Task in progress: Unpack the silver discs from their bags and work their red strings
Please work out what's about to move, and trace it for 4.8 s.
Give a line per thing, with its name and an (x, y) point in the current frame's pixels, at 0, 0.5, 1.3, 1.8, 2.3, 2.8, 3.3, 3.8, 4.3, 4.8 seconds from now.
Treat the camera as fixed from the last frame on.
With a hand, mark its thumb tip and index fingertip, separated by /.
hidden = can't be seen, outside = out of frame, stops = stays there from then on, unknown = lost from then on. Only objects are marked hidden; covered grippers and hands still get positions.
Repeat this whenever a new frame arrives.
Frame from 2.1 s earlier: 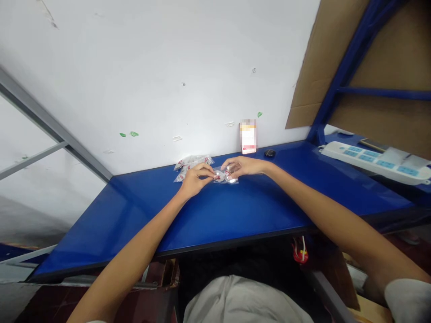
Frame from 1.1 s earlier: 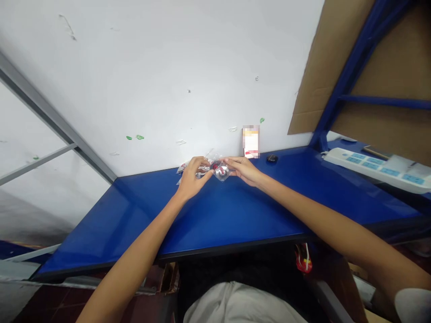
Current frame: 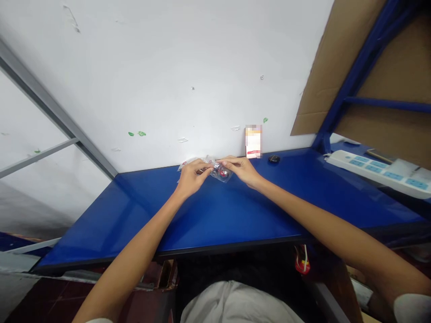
right hand: (223, 163)/(216, 162) (221, 166)/(216, 164) (221, 166)/(219, 165) (226, 163)/(220, 164) (221, 169)/(219, 162) (218, 170)/(218, 172) (219, 170)/(217, 168) (227, 173)/(220, 172) (222, 175)/(218, 168) (220, 172)/(220, 171)

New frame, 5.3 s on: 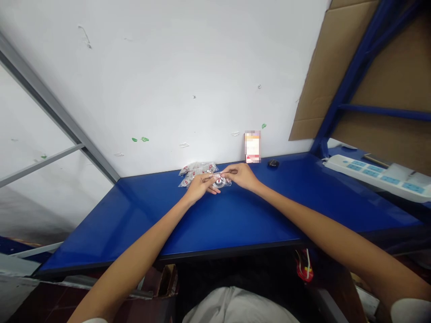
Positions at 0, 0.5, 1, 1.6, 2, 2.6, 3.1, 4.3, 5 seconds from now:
clear plastic disc bag: (221, 180) (219, 181) (206, 178) (174, 177) stops
clear plastic disc bag: hidden hidden hidden hidden hidden (201, 174) (217, 180) (212, 178) (203, 170)
left hand: (220, 178)/(221, 177) (217, 177)/(218, 175) (203, 175)/(204, 174) (176, 174)/(172, 171) (202, 179)/(200, 172) (200, 163)/(204, 170) (218, 181)/(216, 178) (209, 171)/(208, 180) (194, 162)/(198, 166)
right hand: (221, 176)/(221, 175) (221, 177)/(221, 176) (223, 179)/(219, 173) (226, 182)/(221, 181) (226, 182)/(221, 182) (223, 179)/(218, 174) (222, 171)/(221, 172) (221, 189)/(217, 177) (224, 185)/(221, 179)

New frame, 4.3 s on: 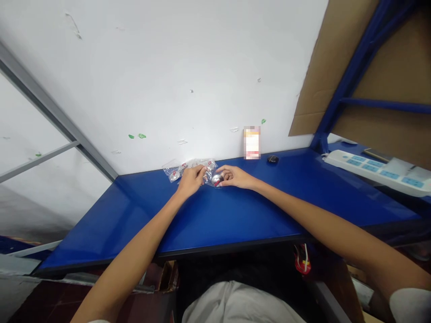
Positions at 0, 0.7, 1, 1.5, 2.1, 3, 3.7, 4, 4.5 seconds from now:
clear plastic disc bag: (210, 175) (202, 167) (206, 173) (204, 173) (204, 173) (206, 176) (208, 177) (209, 177) (213, 173)
silver disc with red string: (217, 179) (221, 175) (226, 179) (230, 177) (230, 164) stops
silver disc with red string: (217, 179) (220, 176) (226, 180) (229, 180) (228, 177) (235, 166) (237, 165) (236, 163) (234, 161)
left hand: (207, 167)/(207, 176) (192, 158)/(196, 162) (196, 163)/(199, 168) (196, 164)/(198, 172) (198, 165)/(199, 171) (199, 166)/(200, 174) (201, 166)/(202, 174) (202, 168)/(203, 175) (204, 166)/(205, 170)
right hand: (220, 186)/(216, 173) (223, 181)/(219, 175) (227, 183)/(225, 180) (232, 179)/(231, 175) (232, 162)/(233, 163) (233, 162)/(234, 167) (240, 164)/(238, 165) (238, 162)/(238, 162) (235, 161)/(233, 160)

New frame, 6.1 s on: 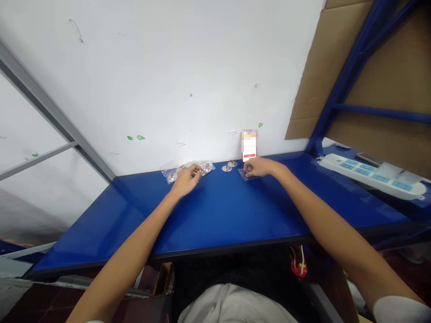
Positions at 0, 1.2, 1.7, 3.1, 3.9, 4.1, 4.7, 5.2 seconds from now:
clear plastic disc bag: (170, 175) (203, 166) (215, 169) (247, 163) (247, 168) (252, 168) (187, 161) hidden
clear plastic disc bag: (246, 174) (254, 171) (254, 171) (254, 171) (246, 172) (251, 171) (186, 164) hidden
silver disc with red string: hidden (206, 167) (207, 178) (198, 169) (198, 170) (198, 169) (159, 152) (151, 152)
silver disc with red string: hidden (206, 167) (207, 178) (198, 170) (198, 171) (197, 170) (159, 153) (151, 153)
left hand: (202, 172)/(203, 172) (197, 165)/(196, 166) (207, 170)/(214, 175) (202, 170)/(200, 168) (204, 172)/(201, 168) (203, 172)/(200, 168) (163, 153)/(160, 151) (154, 153)/(150, 150)
right hand: (248, 176)/(245, 172) (212, 170)/(211, 172) (221, 163)/(229, 175) (251, 156)/(253, 159) (256, 167)/(256, 165) (263, 167)/(259, 160) (192, 161)/(194, 154) unknown

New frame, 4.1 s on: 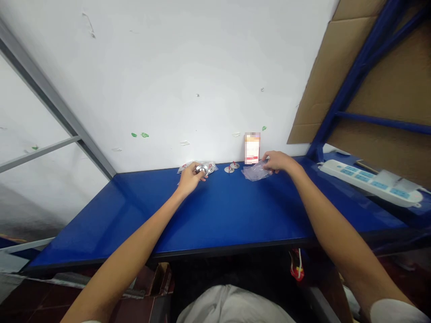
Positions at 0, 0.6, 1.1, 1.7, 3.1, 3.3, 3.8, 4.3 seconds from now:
clear plastic disc bag: (256, 170) (193, 160) hidden hidden (172, 170) stops
clear plastic disc bag: (256, 173) (193, 163) hidden hidden (169, 172) stops
silver disc with red string: (201, 170) (164, 151) (156, 150) (175, 159) (220, 179) (231, 172) (242, 172) (241, 171)
silver disc with red string: (201, 170) (164, 152) (156, 151) (175, 160) (216, 177) (212, 174) (232, 175) (231, 176)
left hand: (207, 172)/(204, 169) (168, 152)/(165, 150) (159, 152)/(155, 149) (179, 159)/(177, 156) (221, 178)/(215, 176) (221, 177)/(215, 179) (233, 173)/(227, 173) (197, 176)/(197, 175)
right hand: (265, 170)/(261, 163) (196, 161)/(198, 155) unknown

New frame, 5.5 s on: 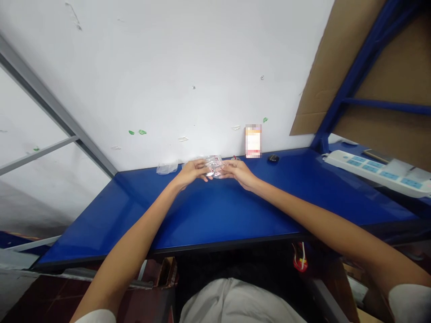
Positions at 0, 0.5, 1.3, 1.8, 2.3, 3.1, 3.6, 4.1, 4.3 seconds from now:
clear plastic disc bag: (213, 167) (215, 163) (184, 155) (171, 164) stops
silver disc with red string: (213, 171) (219, 169) (222, 169) (225, 167) (223, 171) (239, 177) (240, 174) (240, 174) hidden
silver disc with red string: (213, 171) (219, 169) (223, 168) (227, 166) (225, 169) (248, 156) (242, 163) (236, 161) (232, 165)
left hand: (214, 169)/(214, 166) (213, 160)/(212, 160) (176, 147)/(179, 148) (167, 154)/(162, 152) (224, 174)/(225, 170) (239, 174)/(239, 176) (233, 170)/(234, 167) (193, 165)/(196, 162) (200, 171)/(208, 165)
right hand: (219, 166)/(220, 167) (219, 168)/(216, 166) (217, 173)/(218, 174) (219, 169)/(221, 170) (221, 171)/(220, 171) (246, 156)/(243, 156) (246, 163)/(239, 162) (237, 161)/(233, 161) (233, 166)/(227, 166)

